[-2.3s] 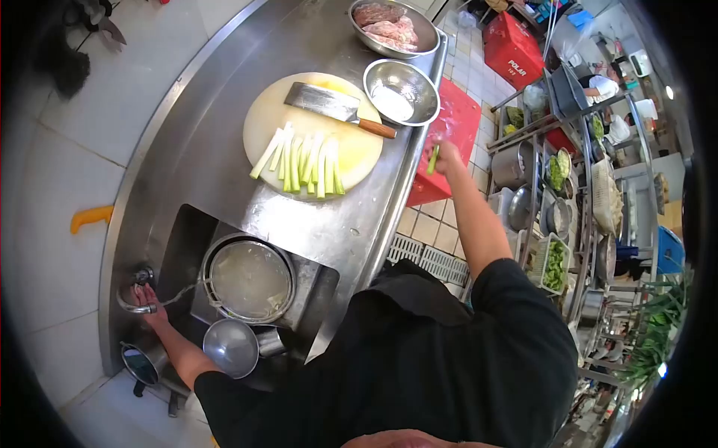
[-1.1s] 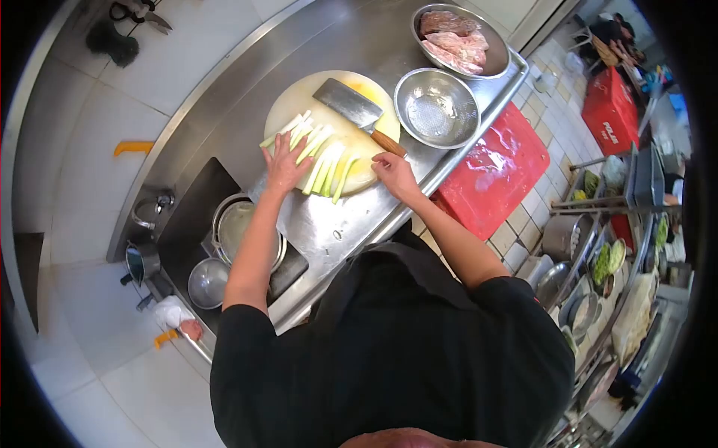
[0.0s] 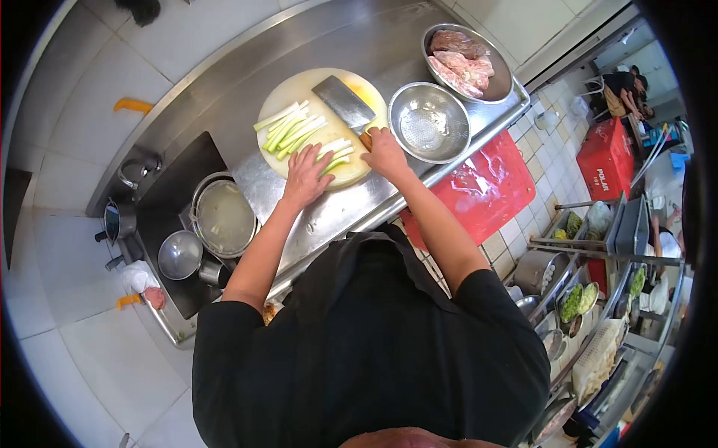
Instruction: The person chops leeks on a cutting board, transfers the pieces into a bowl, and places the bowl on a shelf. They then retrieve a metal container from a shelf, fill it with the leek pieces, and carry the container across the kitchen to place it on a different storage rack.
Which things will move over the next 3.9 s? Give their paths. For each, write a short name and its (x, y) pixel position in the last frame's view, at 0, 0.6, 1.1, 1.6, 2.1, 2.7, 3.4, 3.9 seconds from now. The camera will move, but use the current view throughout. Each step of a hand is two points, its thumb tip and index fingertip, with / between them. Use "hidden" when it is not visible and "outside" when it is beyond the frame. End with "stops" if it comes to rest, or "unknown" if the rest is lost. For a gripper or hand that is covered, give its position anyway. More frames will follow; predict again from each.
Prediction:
cleaver with wooden handle: (350, 111) (360, 157) (366, 161) (365, 160) (359, 169) (353, 164) (348, 169) (342, 164)
right hand: (366, 153)/(372, 133) (379, 196)/(382, 175) (384, 202)/(387, 182) (382, 181)/(380, 187) (379, 190)/(380, 196) (371, 183)/(374, 186) (369, 186)/(373, 195) (359, 181)/(362, 188)

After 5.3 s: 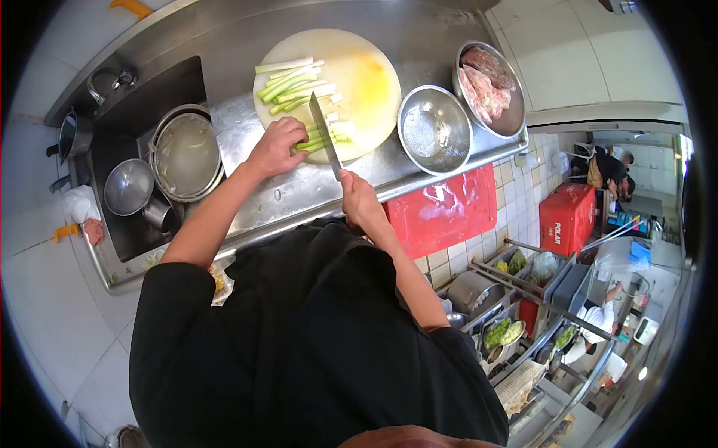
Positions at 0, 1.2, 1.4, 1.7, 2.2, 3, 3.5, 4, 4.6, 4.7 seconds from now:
cleaver with wooden handle: (329, 146) (385, 161) (386, 173) (352, 181) (408, 178) (382, 157) (448, 176) (452, 189) (406, 165) (397, 163)
bunch of leek stalks: (298, 97) (298, 97) (298, 97) (298, 97) (298, 97) (298, 97) (298, 97) (298, 97) (326, 111) (327, 110)
chopped leek pieces: (340, 129) (334, 131) (336, 133) (339, 127) (400, 121) (428, 137) stops
left hand: (304, 154)/(304, 140) (318, 137)/(313, 117) (348, 151)/(334, 114) (350, 142)/(341, 117) (419, 132)/(419, 118) (363, 117)/(358, 105) (435, 113)/(438, 103) (422, 113)/(421, 95) (325, 121)/(330, 106) (324, 119)/(328, 105)
right hand: (345, 170)/(341, 179) (404, 184)/(385, 215) (410, 193)/(393, 225) (374, 184)/(371, 221) (429, 191)/(416, 226) (393, 176)/(389, 192) (444, 202)/(438, 208) (445, 211)/(438, 215) (403, 195)/(401, 203) (395, 193)/(393, 198)

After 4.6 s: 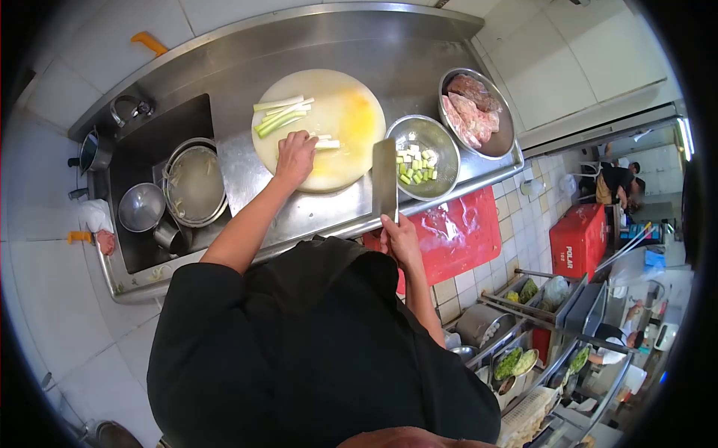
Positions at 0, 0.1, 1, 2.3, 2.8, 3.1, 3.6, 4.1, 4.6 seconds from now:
cleaver with wooden handle: (386, 188) (378, 187) (347, 168) (342, 175) (337, 179) (329, 165) (326, 173) (319, 168) (320, 168)
bunch of leek stalks: (314, 143) (315, 142) (301, 148) (319, 160) (316, 160) (316, 159) (309, 162) (306, 162) (299, 161)
left hand: (313, 152)/(317, 138) (312, 150)/(315, 137) (276, 150)/(280, 138) (318, 171)/(319, 159) (318, 170)/(319, 157) (316, 170)/(317, 158) (307, 173)/(310, 163) (308, 172)/(311, 162) (294, 176)/(292, 163)
right hand: (383, 216)/(383, 225) (375, 215)/(376, 220) (349, 199)/(352, 200) (358, 201)/(357, 208) (352, 205)/(352, 214) (343, 186)/(342, 195) (345, 195)/(344, 210) (335, 191)/(335, 203) (336, 189)/(335, 200)

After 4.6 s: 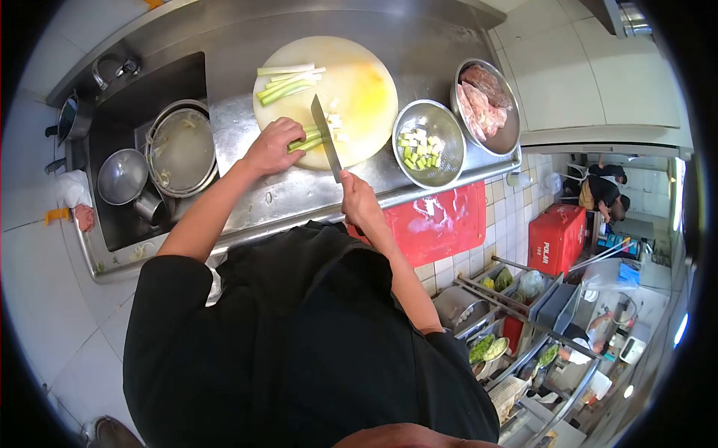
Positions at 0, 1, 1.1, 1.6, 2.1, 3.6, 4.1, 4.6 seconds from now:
cleaver with wooden handle: (329, 147) (318, 147) (319, 148) (313, 162) (323, 151) (431, 200) (364, 172) (431, 187)
bunch of leek stalks: (307, 138) (299, 139) (298, 140) (292, 144) hidden hidden hidden hidden
chopped leek pieces: (335, 123) (335, 123) (335, 123) (335, 123) (300, 137) (416, 145) stops
left hand: (299, 153)/(299, 138) (297, 152)/(297, 139) (294, 155)/(292, 143) (293, 154)/(292, 144) (294, 148)/(293, 135) (408, 121)/(406, 108) (357, 129)/(354, 117) (420, 134)/(427, 124)
right hand: (345, 172)/(340, 182) (335, 172)/(333, 179) (336, 172)/(332, 181) (333, 192)/(329, 202) (347, 177)/(337, 202) (421, 219)/(413, 224) (366, 197)/(365, 203) (422, 214)/(417, 215)

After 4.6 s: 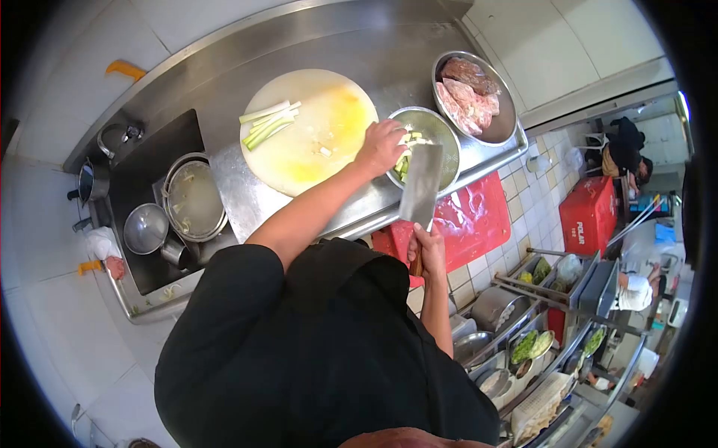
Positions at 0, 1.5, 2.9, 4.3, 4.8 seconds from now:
cleaver with wooden handle: (421, 195) (361, 165) (365, 189) (338, 184) (330, 169)
bunch of leek stalks: (267, 130) (271, 134) (319, 165) stops
left hand: (400, 144)/(405, 133) (256, 151)/(259, 143) (312, 186)/(306, 157) (318, 172)/(321, 162) (316, 174)/(318, 164)
right hand: (415, 224)/(413, 226) (363, 201)/(371, 196) (364, 222)/(366, 222) (355, 208)/(357, 221) (346, 191)/(346, 197)

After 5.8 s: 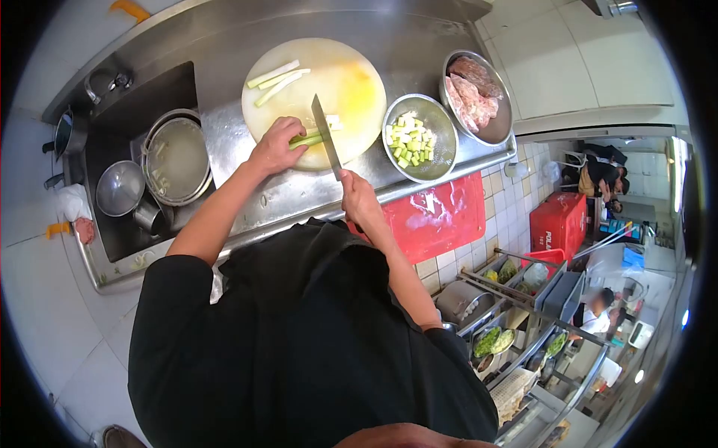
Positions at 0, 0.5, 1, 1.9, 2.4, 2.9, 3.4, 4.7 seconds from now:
cleaver with wooden handle: (329, 146) (325, 161) (318, 148) (331, 151) (348, 162) (359, 167) (435, 187) (429, 187)
chopped leek pieces: (334, 122) (334, 122) (334, 122) (301, 137) (337, 123) (345, 115) (410, 139) (410, 139)
left hand: (303, 146)/(302, 134) (301, 149)/(303, 139) (287, 153)/(287, 141) (290, 139)/(289, 128) (342, 138)/(342, 112) (364, 127)/(363, 113) (402, 130)/(402, 118) (299, 141)/(276, 114)
right hand: (345, 170)/(341, 178) (341, 188)/(339, 194) (334, 170)/(331, 179) (355, 174)/(346, 202) (361, 177)/(352, 201) (373, 182)/(364, 198) (421, 207)/(415, 211) (422, 207)/(418, 214)

